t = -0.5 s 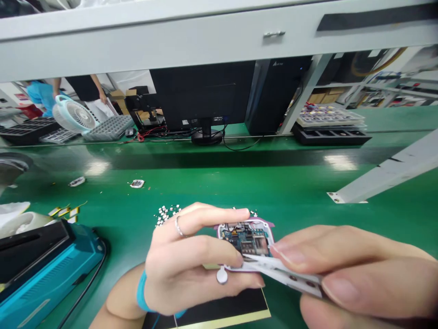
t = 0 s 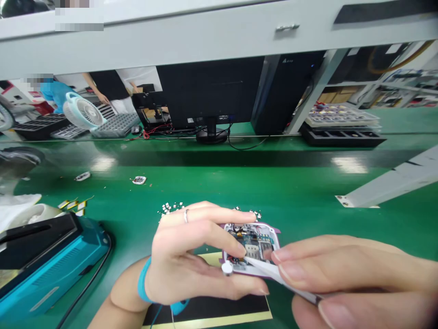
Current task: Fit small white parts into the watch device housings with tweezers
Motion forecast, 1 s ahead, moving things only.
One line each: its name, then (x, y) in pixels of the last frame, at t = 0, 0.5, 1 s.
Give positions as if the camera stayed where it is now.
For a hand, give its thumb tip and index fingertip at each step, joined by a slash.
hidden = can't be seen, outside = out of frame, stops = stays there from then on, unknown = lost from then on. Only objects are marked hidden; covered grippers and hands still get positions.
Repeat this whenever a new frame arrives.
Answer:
left hand: (269, 292)/(242, 258) (276, 297)/(251, 254) (262, 288)/(249, 247)

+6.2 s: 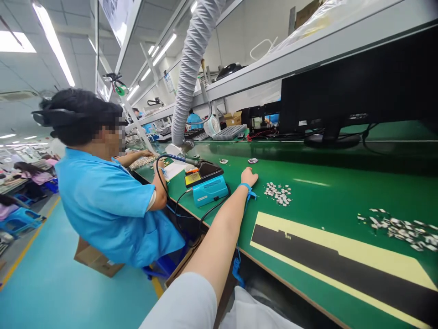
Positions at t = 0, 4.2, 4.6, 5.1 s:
left hand: (255, 168)/(252, 167) (259, 159)/(257, 159) (255, 160)/(255, 162) (270, 169)/(268, 167)

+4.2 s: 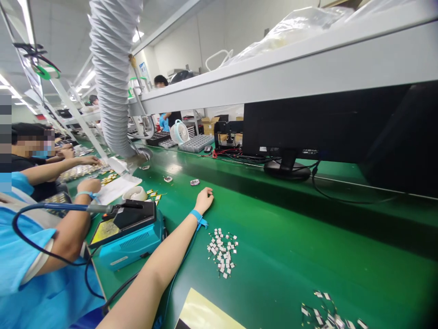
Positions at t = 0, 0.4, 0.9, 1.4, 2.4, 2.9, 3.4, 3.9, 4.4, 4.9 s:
yellow sheet with black adhesive pads: (209, 317) (209, 317) (209, 317) (209, 317) (209, 317) outside outside outside stops
small white part: hidden hidden hidden (219, 228) (223, 224) (245, 248) (274, 281) (316, 327) (312, 321) (308, 317)
left hand: (214, 192)/(212, 190) (206, 197)/(207, 197) (214, 221)/(214, 213) (217, 230)/(221, 226) (221, 226)/(224, 225) outside outside (312, 328)/(322, 327) (310, 320)/(323, 325) (309, 322)/(308, 314)

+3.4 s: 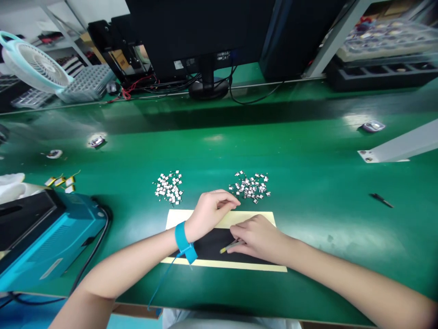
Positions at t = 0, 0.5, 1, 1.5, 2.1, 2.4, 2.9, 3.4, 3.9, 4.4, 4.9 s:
white-tipped metal tweezers: (236, 243) (237, 233) (234, 238) (231, 237) (254, 204) (261, 188) (265, 189) (263, 192) (261, 192) (257, 197) (255, 197)
small white part: (207, 187) (234, 195) (232, 194) (230, 193) (231, 191) (237, 202) stops
left hand: (233, 202)/(240, 205) (232, 197)/(237, 193) (230, 194)/(237, 192) (230, 195)/(230, 192) (229, 194)/(233, 191) (238, 203)/(240, 201) (240, 207)/(244, 205) (241, 210)/(242, 207) (240, 209)/(240, 207) (239, 207)/(237, 205) (239, 208)/(236, 207)
right hand: (231, 250)/(240, 240) (230, 240)/(236, 229) (235, 233)/(231, 227) (235, 234)/(236, 234) (238, 214)/(240, 215) (240, 197)/(238, 177) (242, 198)/(240, 184) (244, 201)/(242, 189) (243, 200)/(246, 190) (238, 203)/(241, 208) (238, 205)/(241, 209)

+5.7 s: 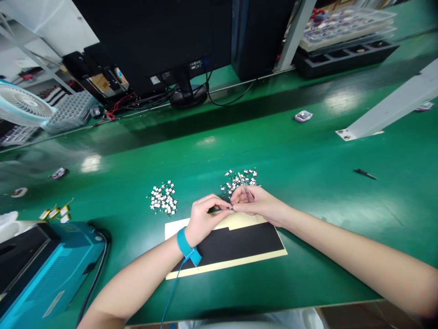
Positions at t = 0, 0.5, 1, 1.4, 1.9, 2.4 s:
white-tipped metal tweezers: (248, 195) (249, 192) (231, 244) (227, 238) (226, 241) (229, 231)
left hand: (233, 211)/(230, 209) (172, 174)/(173, 173) (170, 182)/(169, 182) (224, 201)/(226, 198) (223, 198)/(226, 194) (220, 198)/(224, 191)
right hand: (231, 208)/(233, 202) (245, 193)/(244, 198) (236, 242)/(224, 234) (236, 234)/(229, 224) (238, 233)/(233, 232) (232, 234)/(232, 230)

